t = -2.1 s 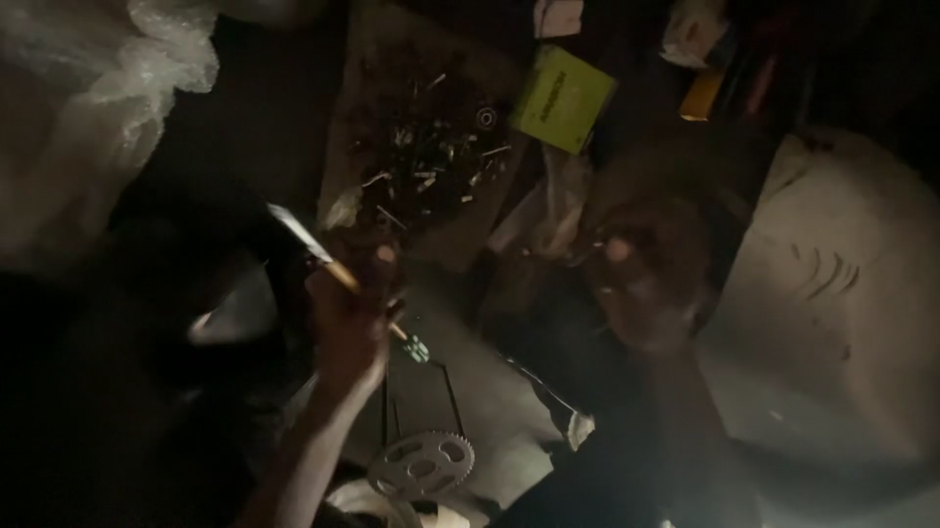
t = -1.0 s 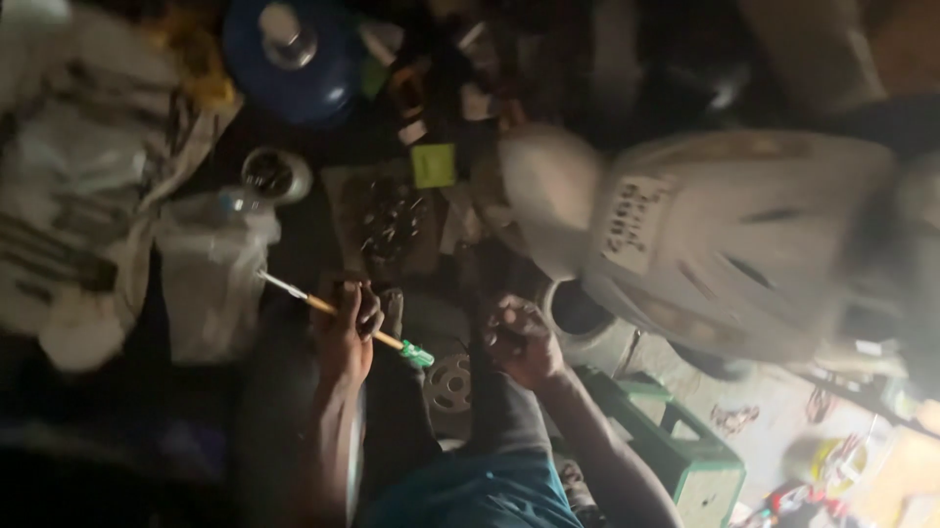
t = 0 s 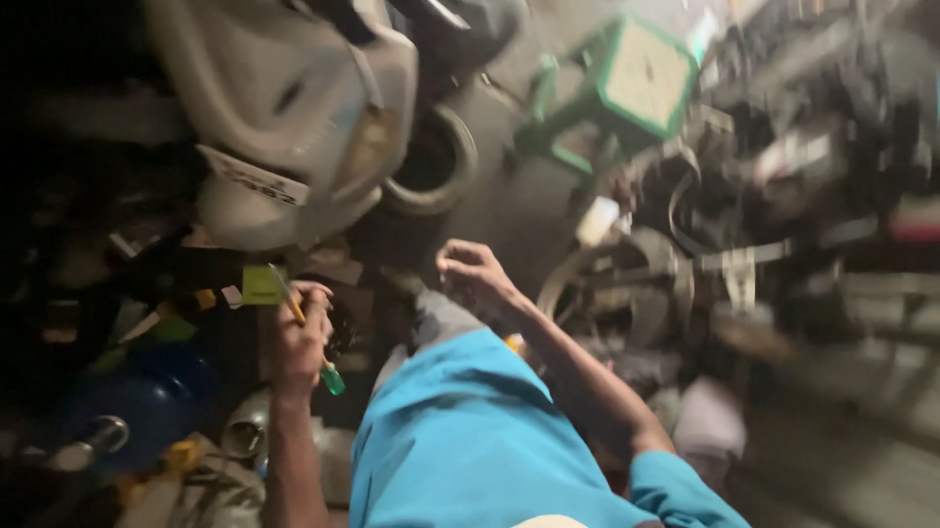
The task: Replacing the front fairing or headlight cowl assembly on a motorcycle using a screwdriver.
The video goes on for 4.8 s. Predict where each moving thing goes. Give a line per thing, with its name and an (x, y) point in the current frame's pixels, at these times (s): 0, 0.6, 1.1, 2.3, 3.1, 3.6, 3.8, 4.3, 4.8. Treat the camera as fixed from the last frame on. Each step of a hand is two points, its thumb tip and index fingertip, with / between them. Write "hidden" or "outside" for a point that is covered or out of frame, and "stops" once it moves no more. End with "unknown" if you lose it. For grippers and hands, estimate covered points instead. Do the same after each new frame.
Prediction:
long yellow screwdriver with green handle: (307, 330) (374, 264) (408, 209) outside outside outside outside outside outside
left hand: (319, 292)/(327, 297) (400, 232)/(404, 240) (431, 178)/(432, 187) outside outside outside outside outside outside
right hand: (441, 265)/(443, 268) (548, 295)/(544, 298) (580, 262)/(574, 267) (737, 116)/(731, 119) outside outside outside outside outside

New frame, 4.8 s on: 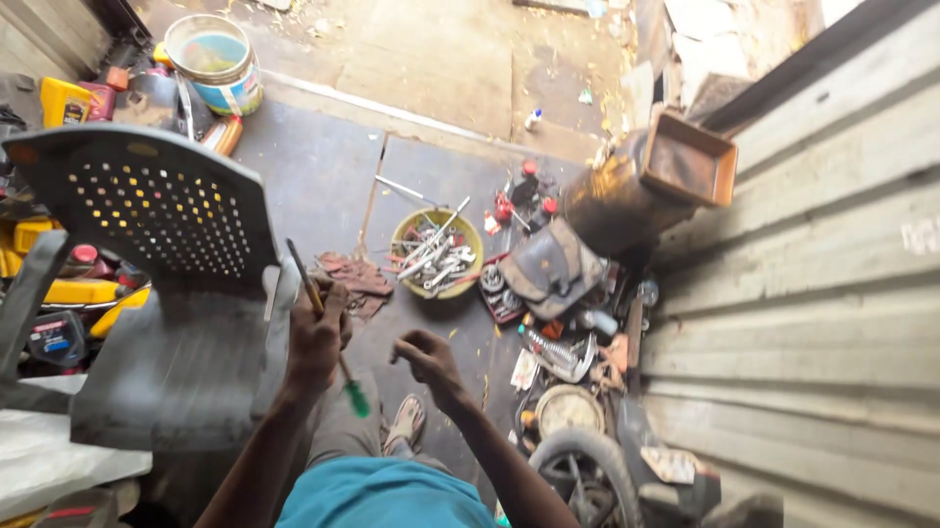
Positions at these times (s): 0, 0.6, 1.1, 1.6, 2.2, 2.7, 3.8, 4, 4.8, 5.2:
long yellow screwdriver with green handle: (326, 330) (336, 32) outside outside outside outside outside outside outside outside
left hand: (343, 288)/(345, 303) outside outside outside outside outside outside outside outside outside
right hand: (400, 341)/(398, 348) (362, 64)/(364, 76) outside outside outside outside outside outside outside outside

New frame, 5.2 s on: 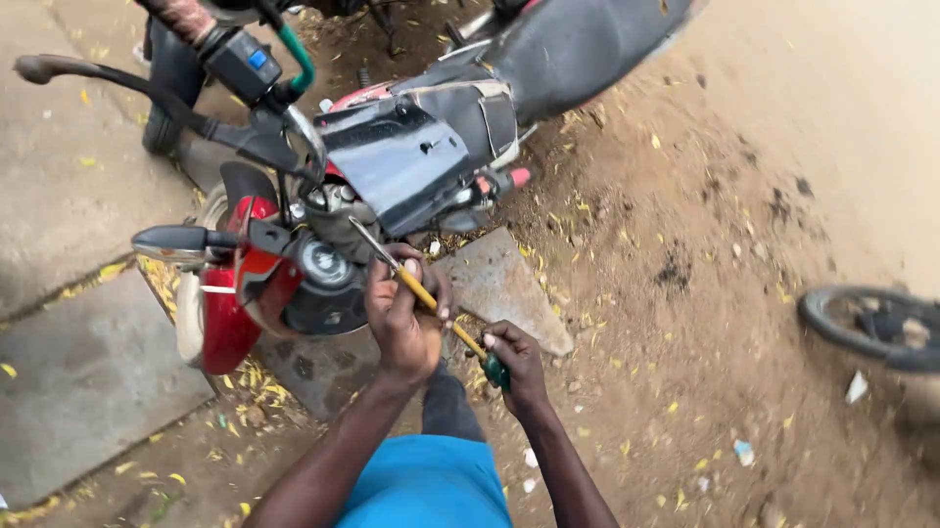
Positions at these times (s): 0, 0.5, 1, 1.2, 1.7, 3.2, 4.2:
long yellow screwdriver with green handle: (433, 305) (442, 150) (414, 146) (409, 142) (392, 152) stops
left hand: (408, 270)/(413, 264) (397, 156)/(409, 158) (385, 164)/(391, 157) (386, 165)/(389, 151) (358, 182)/(362, 181) (400, 180)/(395, 176) (401, 157)/(398, 152)
right hand: (491, 340)/(487, 341) (506, 171)/(502, 174) (474, 155)/(471, 156) (472, 157)/(469, 157) (448, 158)/(449, 160) (413, 153)/(412, 150) (437, 131)/(432, 124)

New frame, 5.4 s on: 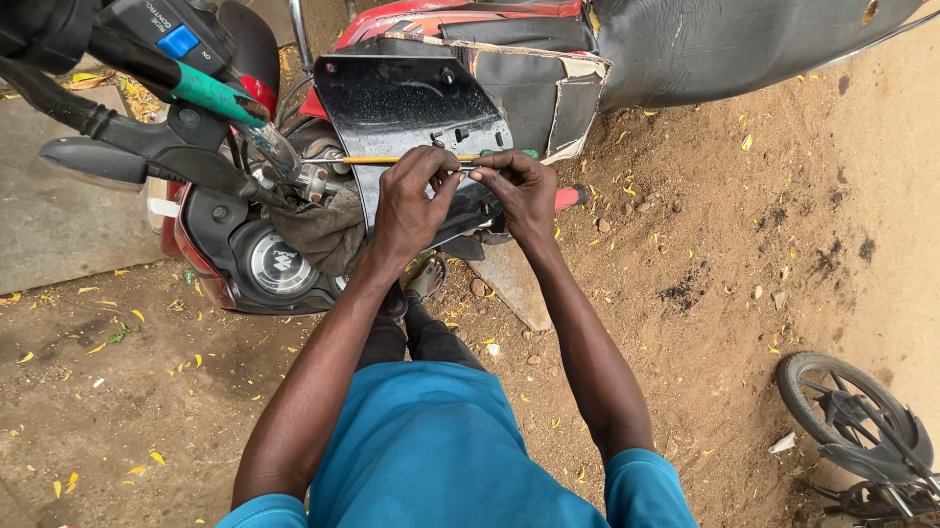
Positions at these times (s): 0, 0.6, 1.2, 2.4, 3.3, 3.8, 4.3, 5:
small metal bolt: (466, 170) (481, 175) (488, 172) (494, 179) (492, 180) (483, 184) (481, 187) (476, 171)
left hand: (459, 178)/(456, 170) (441, 190)/(439, 183) (476, 182)/(474, 173) (488, 191)/(490, 183) (484, 189)/(487, 173) (477, 191)/(478, 177) (474, 196)/(475, 181) (443, 178)/(442, 175)
right hand: (475, 175)/(478, 163) (487, 177)/(491, 160) (494, 177)/(498, 162) (499, 176)/(503, 173) (497, 181)/(503, 195) (488, 185)/(498, 197) (487, 184)/(486, 182) (480, 171)/(475, 165)

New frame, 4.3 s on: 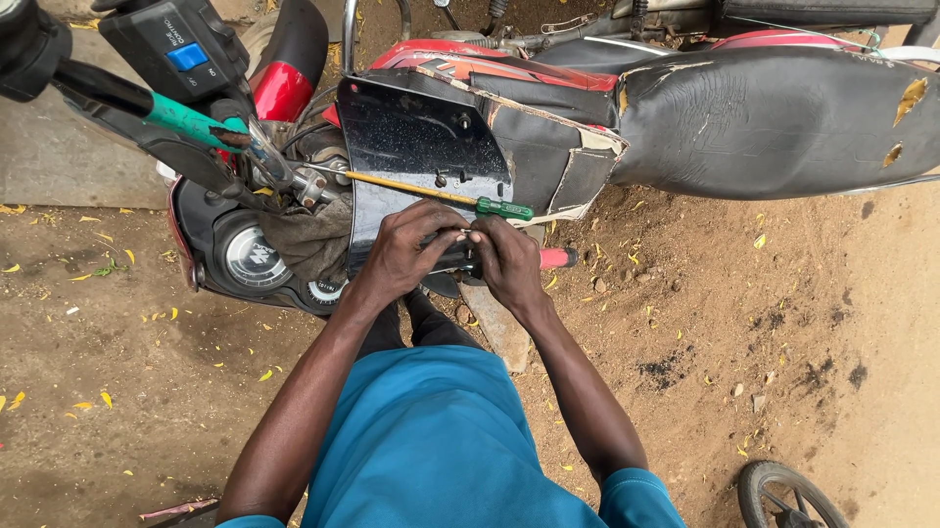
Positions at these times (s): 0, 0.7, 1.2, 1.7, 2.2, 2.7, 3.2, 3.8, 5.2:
small metal bolt: (467, 232) (470, 213) (480, 171) (505, 169) (506, 197) (508, 226) (506, 226) (472, 253) hidden
left hand: (458, 238)/(463, 224) (438, 211)/(438, 208) (426, 190)/(423, 178) (424, 180)/(423, 171) (338, 273)/(339, 263) (338, 278)/(339, 269) (348, 278)/(347, 269) (344, 281)/(342, 270) (408, 292)/(403, 283)
right hand: (472, 231)/(474, 228) (474, 214)/(471, 208) (485, 176)/(490, 163) (510, 168)/(510, 161) (553, 201)/(533, 202) (511, 229)/(509, 205) (515, 227)/(510, 224) (479, 264)/(471, 245) (479, 264)/(476, 247)

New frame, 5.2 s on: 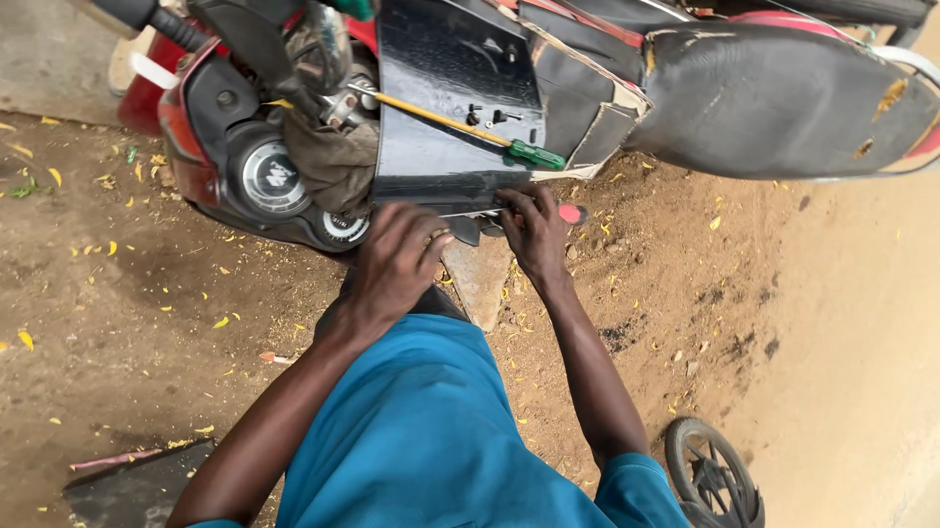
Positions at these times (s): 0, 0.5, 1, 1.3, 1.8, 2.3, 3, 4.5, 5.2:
small metal bolt: hidden (496, 209) hidden hidden hidden hidden (521, 126) hidden hidden
left hand: (445, 231)/(441, 221) (492, 196)/(492, 194) (488, 192)/(488, 189) (489, 194)/(487, 190) (482, 197)/(482, 194) (437, 176)/(436, 174) (339, 205)/(336, 193) (99, 349)/(91, 339) (70, 401)/(69, 393)
right hand: (502, 213)/(503, 194) (500, 218)/(503, 195) (501, 217)/(499, 192) (499, 220)/(497, 195) (495, 220)/(500, 190) (539, 180)/(536, 165) (527, 132)/(528, 126) (499, 137)/(499, 128) (369, 365)/(362, 348)

